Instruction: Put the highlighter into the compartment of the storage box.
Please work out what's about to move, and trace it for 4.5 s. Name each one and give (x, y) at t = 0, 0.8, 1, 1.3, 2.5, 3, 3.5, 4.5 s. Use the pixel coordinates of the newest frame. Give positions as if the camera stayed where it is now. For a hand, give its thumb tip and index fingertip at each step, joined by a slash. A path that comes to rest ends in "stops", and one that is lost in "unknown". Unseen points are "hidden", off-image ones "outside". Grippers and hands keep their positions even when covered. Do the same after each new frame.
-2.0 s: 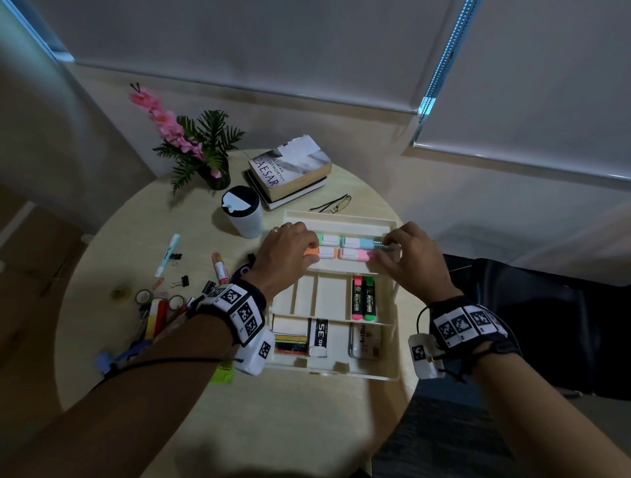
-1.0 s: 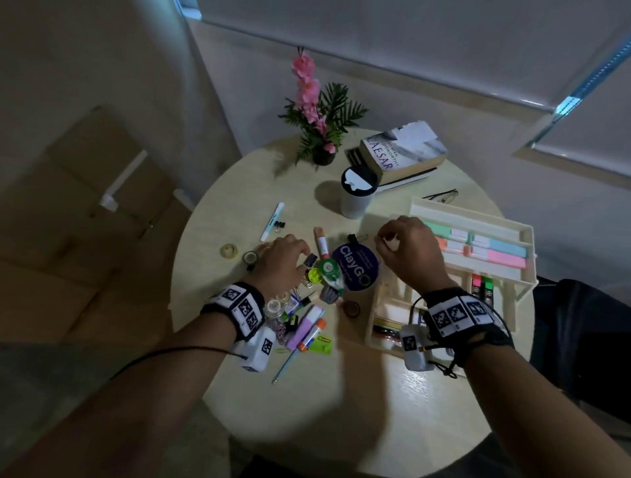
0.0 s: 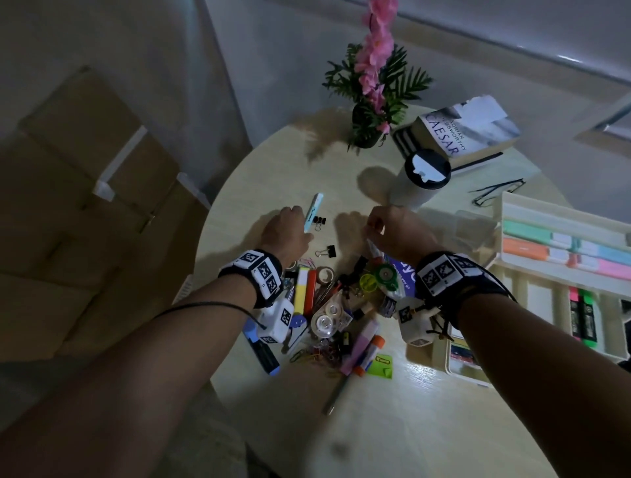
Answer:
pastel purple highlighter: (359, 347) (359, 347) (359, 347) (357, 350) (491, 242) (589, 210) (584, 270) (604, 282)
pastel yellow highlighter: (301, 291) (301, 291) (300, 297) (300, 303) hidden (386, 211) (592, 265) (536, 264)
left hand: (310, 233)/(299, 223) (316, 272)/(296, 257) (318, 288)/(296, 265) (324, 288)/(302, 265) (330, 280)/(318, 268) (396, 229)/(390, 213) (596, 274)/(614, 265) (416, 255)/(422, 252)
right hand: (368, 230)/(372, 232) (326, 275)/(343, 278) (346, 289)/(355, 290) (363, 341)/(361, 339) (481, 258)/(499, 251) (610, 230)/(602, 220) (626, 284)/(614, 270) (551, 285)/(544, 282)

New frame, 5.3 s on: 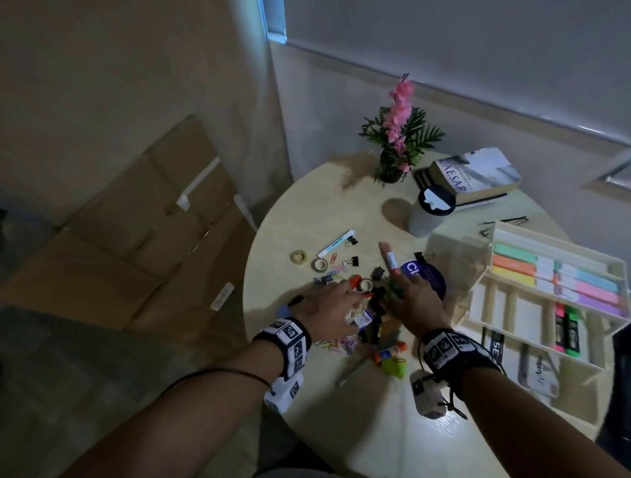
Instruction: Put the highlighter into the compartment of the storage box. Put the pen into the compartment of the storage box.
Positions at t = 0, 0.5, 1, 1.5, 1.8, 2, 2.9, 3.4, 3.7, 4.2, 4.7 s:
green correction tape: (396, 289) (460, 334) (540, 362) (541, 366) (551, 364) (555, 374) stops
clear correction tape: (353, 311) (372, 310) (532, 372) (536, 375) stops
light blue and white pen: (336, 243) (336, 243) (336, 243) (336, 243) (336, 243) (336, 243) (340, 241) (368, 227) (475, 214) (519, 241) (517, 241)
red-orange marker pen: (390, 259) (390, 259) (390, 259) (390, 259) (390, 259) (390, 259) (392, 263) (555, 255) (591, 261) (561, 259) (582, 261)
left hand: (356, 329)/(358, 305) (378, 325)/(375, 311) (554, 394)/(536, 377) (551, 379)/(550, 381) (551, 379)/(556, 381) (485, 364)/(494, 360) (334, 248)/(325, 247) (364, 235)/(357, 233) (474, 218)/(471, 213) (529, 234)/(526, 229) (481, 231)/(482, 225)
right hand: (384, 299)/(393, 265) (458, 359)/(468, 341) (545, 391)/(558, 382) (554, 396)/(552, 387) (569, 406)/(562, 399) (495, 366)/(494, 356) (395, 267)/(398, 289) (580, 274)/(579, 262) (622, 270)/(617, 263) (579, 300)/(591, 267) (530, 279)/(524, 266)

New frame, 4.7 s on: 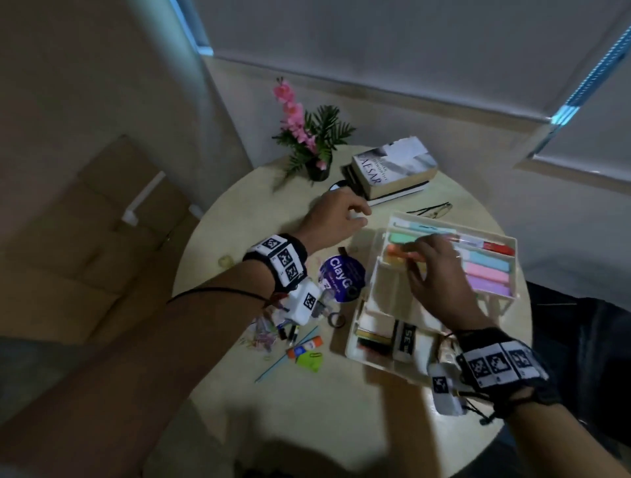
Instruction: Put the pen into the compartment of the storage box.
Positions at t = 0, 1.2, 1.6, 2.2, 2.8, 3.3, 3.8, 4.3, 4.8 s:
thin blue pencil: (287, 354) (292, 339) (382, 221) (455, 239) (455, 239) (439, 235) (467, 244) (464, 242) (458, 242)
orange-capped glue stick: (305, 347) hidden (485, 242) (471, 351) (452, 385) (463, 388) (463, 388) (445, 386) (449, 387)
left hand: (364, 222)/(366, 216) (264, 364)/(247, 362) (341, 242)/(330, 246) (434, 232)/(425, 238) (430, 234)/(425, 238) (421, 230)/(413, 235) (449, 243)/(454, 241) (441, 239)/(452, 249) (437, 239)/(452, 235)
right hand: (410, 265)/(404, 252) (319, 306)/(316, 286) (479, 249)/(476, 236) (472, 360)/(466, 343) (456, 385)/(449, 387) (469, 265)/(471, 245) (480, 290)/(487, 275) (443, 399)/(431, 364) (471, 394)/(446, 386)

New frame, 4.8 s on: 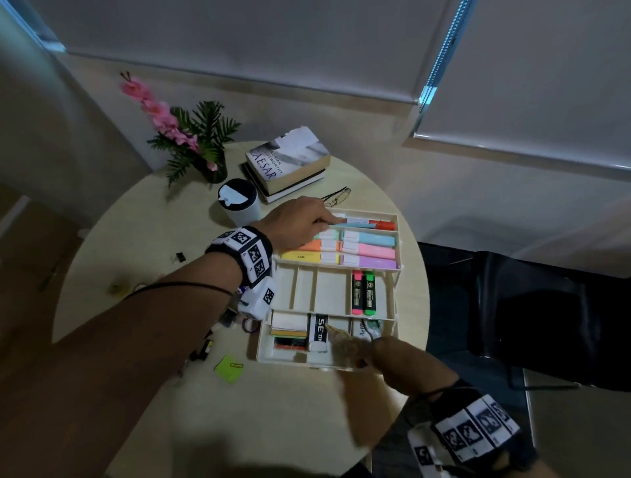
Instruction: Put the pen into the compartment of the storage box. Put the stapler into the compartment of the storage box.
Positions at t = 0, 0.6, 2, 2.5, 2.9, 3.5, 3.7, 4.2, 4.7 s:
thin blue pencil: (350, 225) (352, 225) (336, 222) stops
orange-capped glue stick: (362, 363) (285, 356) (285, 356) hidden hidden hidden hidden hidden hidden
red stapler: hidden hidden hidden (127, 319) (128, 314) (229, 358) (321, 359) (354, 349) (330, 332)
blue stapler: (120, 355) (120, 355) (120, 355) (120, 355) (122, 356) (158, 344) (253, 350) (330, 345) (322, 345)
left hand: (325, 225)/(340, 220) (317, 223)/(328, 222) (190, 239)/(201, 232) (99, 372)/(109, 350) (110, 361)/(121, 351) (163, 329)/(168, 325) (251, 336)/(254, 329) (325, 337)/(328, 331) (315, 335)/(316, 333)
right hand: (379, 365)/(358, 363) (300, 336)/(294, 338) (358, 230)/(362, 224) (184, 320)/(172, 297) (176, 322)/(165, 299) (272, 347)/(272, 342) (354, 351)/(346, 348) (359, 334)/(363, 339) (327, 327)/(325, 325)

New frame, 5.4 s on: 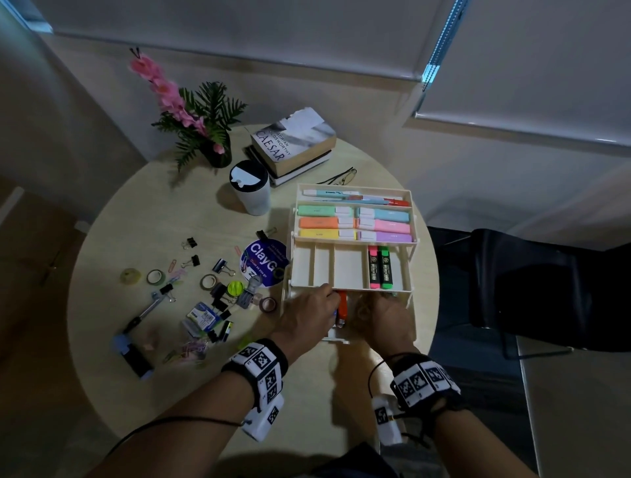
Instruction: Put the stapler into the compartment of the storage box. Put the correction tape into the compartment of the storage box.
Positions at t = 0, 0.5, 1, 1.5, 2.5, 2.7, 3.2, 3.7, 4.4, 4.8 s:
clear correction tape: (363, 310) (369, 305) hidden hidden (380, 311) stops
blue stapler: (334, 317) hidden hidden hidden hidden hidden (354, 300) stops
black highlighter with blue cap: (133, 357) (133, 357) (133, 357) (133, 357) (133, 357) (133, 357) (133, 357) (133, 360) (138, 373) (185, 319)
small blue and white staple box: (201, 318) (201, 318) (201, 318) (201, 318) (201, 318) (201, 318) (201, 318) (201, 318) (201, 318) (217, 299)
left hand: (335, 314)/(336, 304) (332, 317)/(332, 315) (350, 309)/(350, 307) (342, 313)/(346, 308) (361, 307)/(357, 312) (361, 307)/(356, 314) (345, 318)/(342, 310) (144, 367)/(129, 347) (120, 381)/(121, 368) (180, 332)/(175, 326)
right hand: (357, 321)/(366, 311) (373, 312)/(378, 307) (370, 316)/(365, 301) (361, 311)/(365, 308) (376, 324)/(389, 310) (375, 325)/(376, 316) (365, 318)/(361, 308) (196, 323)/(203, 316) (200, 321)/(211, 320) (217, 316)/(227, 309)

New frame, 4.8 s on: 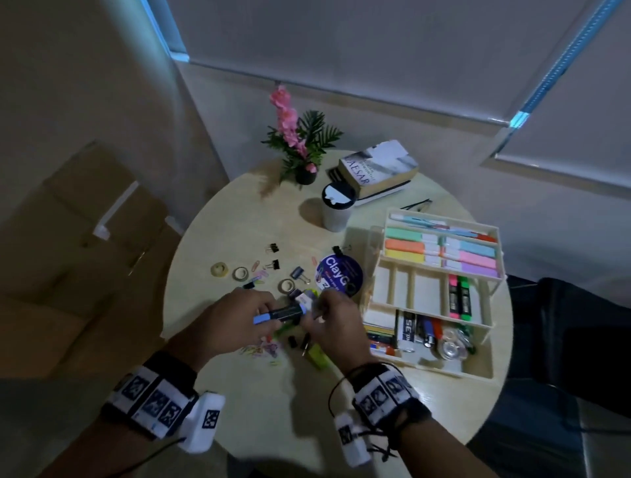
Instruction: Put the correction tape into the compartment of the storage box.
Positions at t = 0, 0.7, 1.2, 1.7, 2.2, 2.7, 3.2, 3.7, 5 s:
black highlighter with blue cap: (279, 314) (439, 336) (480, 302) stops
small blue and white staple box: (306, 302) (427, 279) stops
round lime green sharpener: (311, 296) (311, 296) (311, 296) (311, 296) (324, 292) (340, 288) (427, 295) hidden (423, 293)
small silver block of staples: hidden hidden hidden hidden hidden (281, 309) (389, 287) (449, 295) hidden
left hand: (279, 325)/(275, 319) (445, 345)/(446, 330) (473, 316)/(474, 300) (303, 313)/(309, 309) (262, 341)/(261, 318) (283, 320)/(286, 300) (395, 293)/(390, 282) (447, 307)/(454, 293) (284, 323)/(286, 313)
right hand: (308, 317)/(317, 313) (487, 332)/(486, 317) (486, 307)/(488, 311) (371, 309)/(371, 309) (310, 304)/(308, 295) (338, 299)/(341, 291) (432, 302)/(433, 292) (467, 311)/(465, 302) (376, 341)/(368, 342)

